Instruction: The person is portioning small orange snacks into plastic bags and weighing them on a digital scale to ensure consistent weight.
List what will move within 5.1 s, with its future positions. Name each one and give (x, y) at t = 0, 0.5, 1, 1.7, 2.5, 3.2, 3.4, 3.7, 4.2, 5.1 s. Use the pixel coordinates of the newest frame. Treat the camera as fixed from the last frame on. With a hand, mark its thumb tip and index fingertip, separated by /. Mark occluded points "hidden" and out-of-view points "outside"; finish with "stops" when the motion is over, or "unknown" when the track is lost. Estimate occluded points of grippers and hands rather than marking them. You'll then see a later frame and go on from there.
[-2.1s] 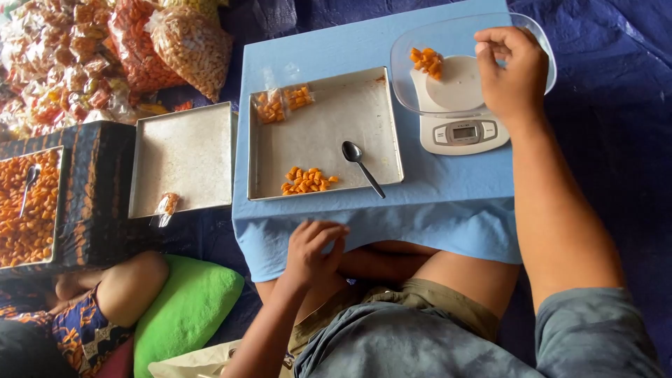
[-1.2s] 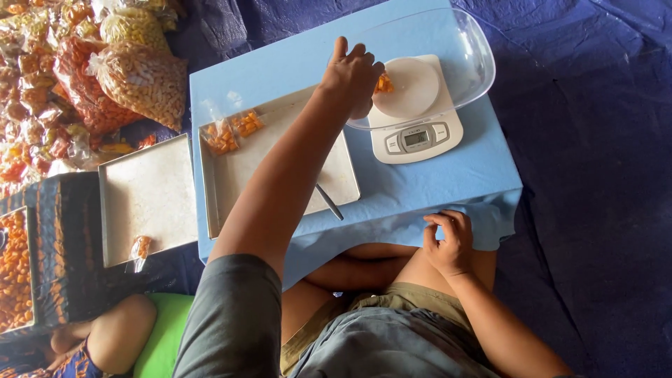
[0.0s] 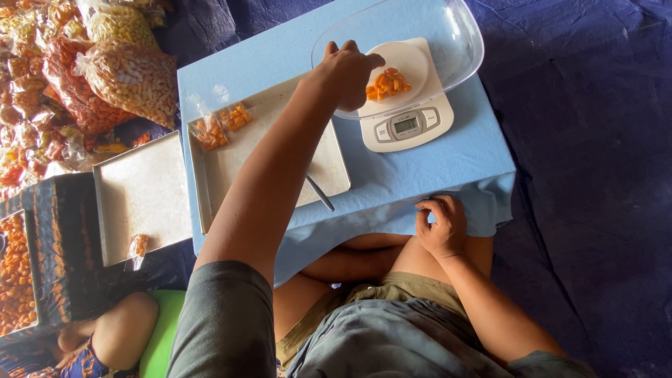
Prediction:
small clear bag of orange snacks: (387, 84) (391, 83) (315, 96) (274, 173) (267, 174) (265, 165) (263, 166) (258, 170) (263, 182) (261, 171)
left hand: (353, 88)/(387, 57) (359, 72)/(384, 56) (294, 71)/(325, 74) (248, 175)/(249, 162) (265, 190)/(253, 170) (262, 185)/(257, 174) (269, 185)/(259, 173) (268, 185)/(254, 171) (268, 192)/(261, 181) (265, 188)/(258, 174)
right hand: (430, 208)/(419, 207) (431, 210)/(420, 209) (399, 208)/(389, 211) (271, 190)/(271, 171) (274, 190)/(260, 172) (263, 186)/(259, 162) (262, 183)/(259, 161) (258, 185)/(255, 165) (268, 196)/(260, 177) (258, 178)/(260, 162)

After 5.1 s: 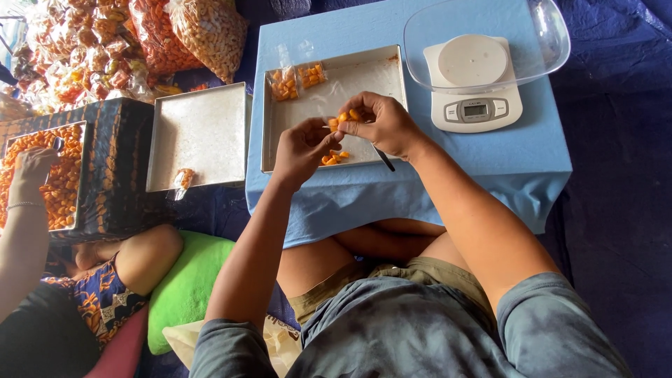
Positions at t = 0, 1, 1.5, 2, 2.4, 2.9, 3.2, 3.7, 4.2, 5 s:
small clear bag of orange snacks: (344, 120) (466, 80) (480, 73) (480, 73) (480, 73) (480, 73) (480, 73) (411, 89) (347, 134) (339, 136)
left hand: (346, 135)/(336, 125) (380, 129)/(379, 124) (369, 171)/(372, 176) (408, 247)/(407, 246) (408, 246)/(406, 243) (404, 246)/(407, 243) (408, 249)/(412, 247) (397, 141)/(368, 94) (343, 134)/(341, 129) (338, 139)/(327, 124)
right hand: (339, 127)/(343, 113) (479, 70)/(471, 71) (593, 56)/(556, 50) (547, 107)/(531, 93) (549, 118)/(528, 101) (556, 103)/(539, 98) (479, 80)/(502, 49) (426, 56)/(426, 60) (352, 93)/(353, 101) (339, 118)/(339, 118)

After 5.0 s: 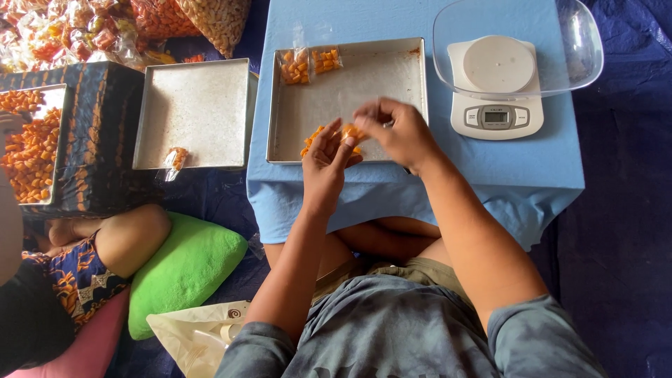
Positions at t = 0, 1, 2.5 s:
small clear bag of orange snacks: (353, 134) (343, 141) (288, 66)
left hand: (352, 138)/(339, 119) (293, 173)/(292, 170) (298, 198)/(299, 199)
right hand: (356, 116)/(355, 115) (348, 145)/(350, 143) (285, 81)/(301, 70)

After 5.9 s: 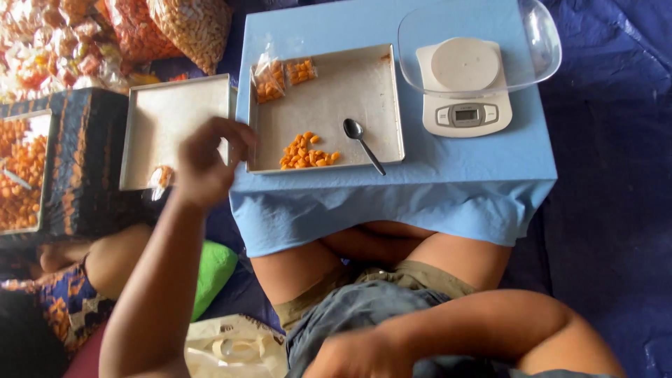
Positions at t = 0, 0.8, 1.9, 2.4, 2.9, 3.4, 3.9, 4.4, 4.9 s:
small clear bag of orange snacks: hidden (161, 178) (161, 178) (181, 181) (171, 184) (260, 181) (377, 220) (392, 187) (452, 47)
left hand: (253, 150)/(248, 147) (385, 252)/(387, 248) (192, 204)/(197, 210) (176, 197)/(179, 203) (169, 193)/(168, 197) (235, 196)/(237, 189) (368, 194)/(366, 191) (393, 173)/(392, 161) (380, 272)/(383, 271)
right hand: outside (358, 263)/(367, 267) (355, 269)/(366, 274) (357, 270)/(367, 276) (358, 269)/(367, 276) (356, 244)/(345, 242) (371, 216)/(379, 177) (405, 170)/(406, 165) (474, 21)/(468, 25)

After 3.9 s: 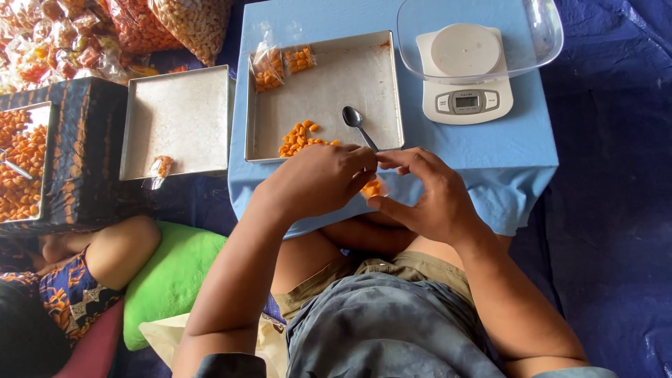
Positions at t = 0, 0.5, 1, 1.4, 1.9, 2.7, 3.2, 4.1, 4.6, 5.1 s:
small clear bag of orange snacks: (373, 188) (391, 160) (457, 22) (463, 14) (462, 13) stops
left hand: (368, 174)/(367, 171) (393, 152)/(393, 140) (381, 257)/(385, 256) (383, 252)/(385, 249) (382, 253)/(381, 251) (382, 248)/(373, 243) (379, 247)/(374, 240) (380, 246)/(375, 242) (384, 242)/(377, 241) (385, 241)/(380, 241)
right hand: (371, 195)/(380, 155) (406, 150)/(407, 145) outside/(474, 0) outside outside (380, 221)/(381, 224) (380, 220)/(379, 219) (379, 221)/(379, 217) (490, 8)/(483, 10) (454, 16)/(473, 18)

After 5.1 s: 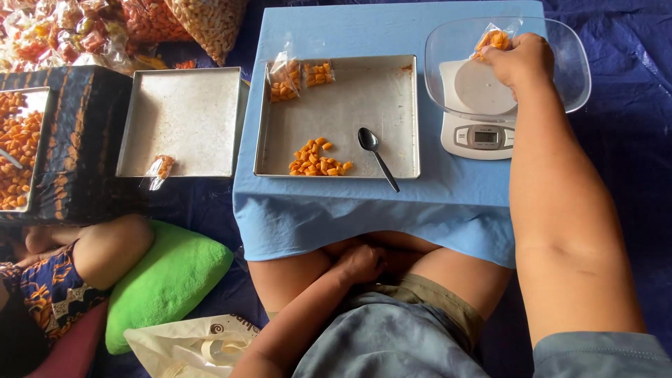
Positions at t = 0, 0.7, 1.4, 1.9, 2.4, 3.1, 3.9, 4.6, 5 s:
small clear bag of orange snacks: (492, 43) (380, 124) (350, 139) (350, 144) (348, 146) (349, 152) (371, 215) (382, 239) (379, 241)
left hand: (386, 264)/(380, 262) (385, 260)/(379, 259) (385, 262)/(382, 258) (384, 262)/(381, 259) (384, 263)/(382, 259) (386, 266)/(383, 262) (356, 192)/(364, 181) (375, 220)/(382, 216) (365, 211)/(371, 214)
right hand: (482, 49)/(500, 53) (375, 138)/(375, 113) (350, 152)/(348, 142) (347, 153)/(350, 151) (344, 152)/(338, 142) (351, 149)/(345, 151) (370, 214)/(367, 187) (376, 240)/(370, 219) (373, 244)/(368, 228)

